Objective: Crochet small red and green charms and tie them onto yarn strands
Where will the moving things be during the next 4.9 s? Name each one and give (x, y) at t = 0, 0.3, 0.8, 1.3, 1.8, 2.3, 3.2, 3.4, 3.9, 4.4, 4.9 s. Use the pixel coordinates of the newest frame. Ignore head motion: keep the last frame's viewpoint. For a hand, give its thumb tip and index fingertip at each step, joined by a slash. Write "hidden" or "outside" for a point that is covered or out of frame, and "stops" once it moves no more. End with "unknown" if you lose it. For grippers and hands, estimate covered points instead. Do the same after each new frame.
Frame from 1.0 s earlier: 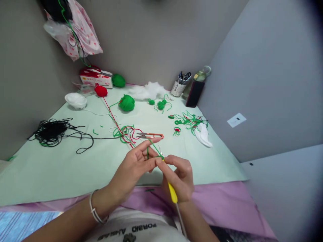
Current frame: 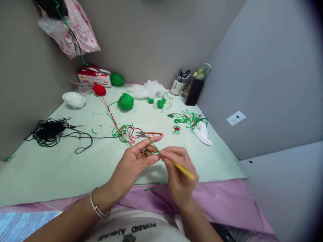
yellow-handled crochet hook: (184, 171) (197, 163) (189, 154) (196, 156) (175, 196) (191, 161) (190, 153) (192, 151) (192, 185) (201, 164) (185, 174)
small red and green crochet charm: (159, 155) (152, 154) (160, 158) (159, 158) (159, 157) (162, 158) (163, 158) (161, 159) stops
left hand: (161, 156)/(161, 137) (157, 151)/(160, 141) (159, 155)/(163, 143) (159, 157)/(163, 145) (163, 157)/(161, 139) (162, 157)/(163, 140) (162, 156)/(165, 142) (160, 156)/(163, 143) (160, 156)/(160, 142) (158, 152)/(162, 140) (160, 153)/(164, 143)
right hand: (165, 160)/(160, 154) (178, 156)/(172, 152) (175, 152)/(169, 151) (183, 155)/(173, 156) (163, 168)/(155, 161) (174, 156)/(167, 155) (177, 152)/(171, 151) (182, 149)/(174, 152) (172, 169)/(165, 164) (183, 158)/(175, 156) (168, 161)/(164, 154)

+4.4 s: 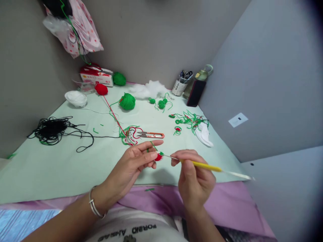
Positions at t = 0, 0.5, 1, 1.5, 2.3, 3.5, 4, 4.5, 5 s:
yellow-handled crochet hook: (203, 165) (186, 175) (191, 153) (199, 160) (173, 192) (190, 157) (195, 154) (201, 169) (185, 187)
left hand: (160, 153)/(163, 141) (161, 153)/(165, 144) (162, 156)/(165, 142) (161, 155)/(163, 141) (160, 156)/(159, 138) (165, 159)/(167, 142) (160, 155)/(164, 142) (161, 155)/(163, 144) (162, 158)/(160, 140)
right hand: (184, 159)/(176, 157) (169, 162)/(165, 155) (178, 151)/(171, 151) (184, 157)/(174, 156) (162, 167)/(154, 160) (173, 153)/(167, 152) (183, 153)/(174, 155) (181, 163)/(172, 160) (166, 168)/(159, 161)

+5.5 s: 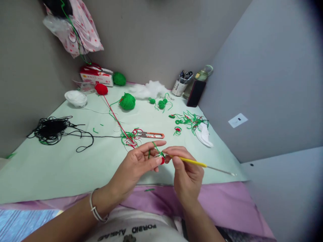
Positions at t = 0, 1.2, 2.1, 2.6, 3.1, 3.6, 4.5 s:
yellow-handled crochet hook: (193, 162) (188, 153) (196, 128) (146, 143) (137, 139) (137, 139) (141, 141)
small red and green crochet charm: (163, 159) (162, 159) (169, 130) (151, 123) (144, 125) (142, 129) (137, 125)
green yarn strand: (156, 147) (156, 147) (158, 116) (146, 114) (138, 116) (140, 118) (136, 114)
left hand: (163, 157)/(164, 141) (162, 155)/(165, 144) (158, 121)/(164, 113) (151, 117)/(155, 114) (146, 119)/(148, 115) (145, 122)/(149, 119) (141, 119)/(144, 112)
right hand: (176, 156)/(169, 155) (175, 152)/(169, 151) (174, 124)/(175, 121) (151, 133)/(139, 123) (146, 125)/(143, 115) (146, 125)/(144, 129) (156, 119)/(155, 127)

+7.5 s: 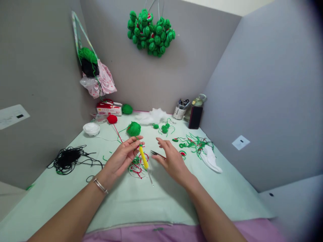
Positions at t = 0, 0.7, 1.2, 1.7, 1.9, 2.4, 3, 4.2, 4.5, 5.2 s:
yellow-handled crochet hook: (144, 158) (181, 170) (181, 179) (189, 179) (190, 180) (189, 173) (198, 190) (192, 176) (195, 177) (194, 203)
small red and green crochet charm: (139, 146) (156, 171) (161, 176) (162, 178) (161, 181) (163, 181) (160, 180) (162, 183) (161, 184) (160, 180)
green yarn strand: (137, 138) (147, 158) (153, 164) (155, 166) stops
left hand: (141, 142)/(142, 136) (157, 171)/(155, 152) (161, 175)/(160, 161) (162, 177)/(162, 161) (160, 178)/(159, 160) (159, 176)/(160, 161) (160, 178)/(159, 160) (160, 178)/(159, 158) (160, 178)/(159, 159) (159, 174)/(160, 161)
right hand: (154, 154)/(155, 139) (164, 167)/(159, 167) (162, 173)/(163, 170) (171, 173)/(168, 172) (171, 177)/(167, 173) (176, 172)/(170, 173) (179, 184)/(171, 181) (180, 175)/(173, 177) (182, 178)/(173, 180) (176, 189)/(166, 182)

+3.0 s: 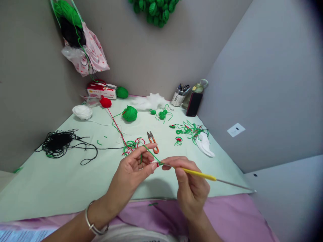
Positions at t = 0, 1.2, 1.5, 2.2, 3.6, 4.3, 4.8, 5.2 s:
yellow-handled crochet hook: (198, 174) (192, 160) (194, 162) (193, 186) (194, 162) (193, 189) (198, 167) (192, 168)
left hand: (159, 163)/(157, 146) (159, 163)/(157, 143) (158, 162)/(157, 144) (157, 159)/(158, 146) (160, 161)/(162, 149) (158, 164)/(160, 151) (159, 159)/(160, 145) (162, 161)/(165, 148)
right hand: (178, 168)/(170, 166) (179, 160)/(171, 162) (181, 162)/(172, 164) (174, 173)/(165, 166) (180, 161)/(171, 162) (172, 175)/(164, 170) (182, 164)/(174, 165) (176, 163)/(169, 163)

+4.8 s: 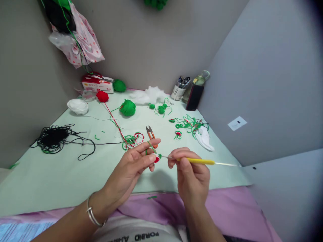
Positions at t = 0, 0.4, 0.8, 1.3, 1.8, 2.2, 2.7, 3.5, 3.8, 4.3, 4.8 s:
yellow-handled crochet hook: (198, 161) (192, 162) (193, 166) (190, 154) (196, 171) (199, 165) (195, 165) (193, 173) (176, 185) (173, 182) (190, 159)
left hand: (157, 153)/(159, 139) (160, 155)/(163, 142) (158, 153)/(162, 144) (159, 155)/(162, 144) (157, 157)/(158, 143) (157, 151)/(159, 140) (157, 152)/(162, 144) (157, 155)/(158, 144) (157, 154)/(160, 143) (159, 154)/(162, 143) (160, 155)/(163, 145)
right hand: (181, 158)/(173, 159) (175, 156)/(167, 157) (173, 159)/(167, 155) (176, 152)/(170, 152) (174, 165)/(165, 162) (178, 158)/(169, 156) (173, 158)/(167, 154) (173, 165)/(164, 161) (166, 165)/(156, 159) (164, 163)/(156, 156) (172, 155)/(165, 154)

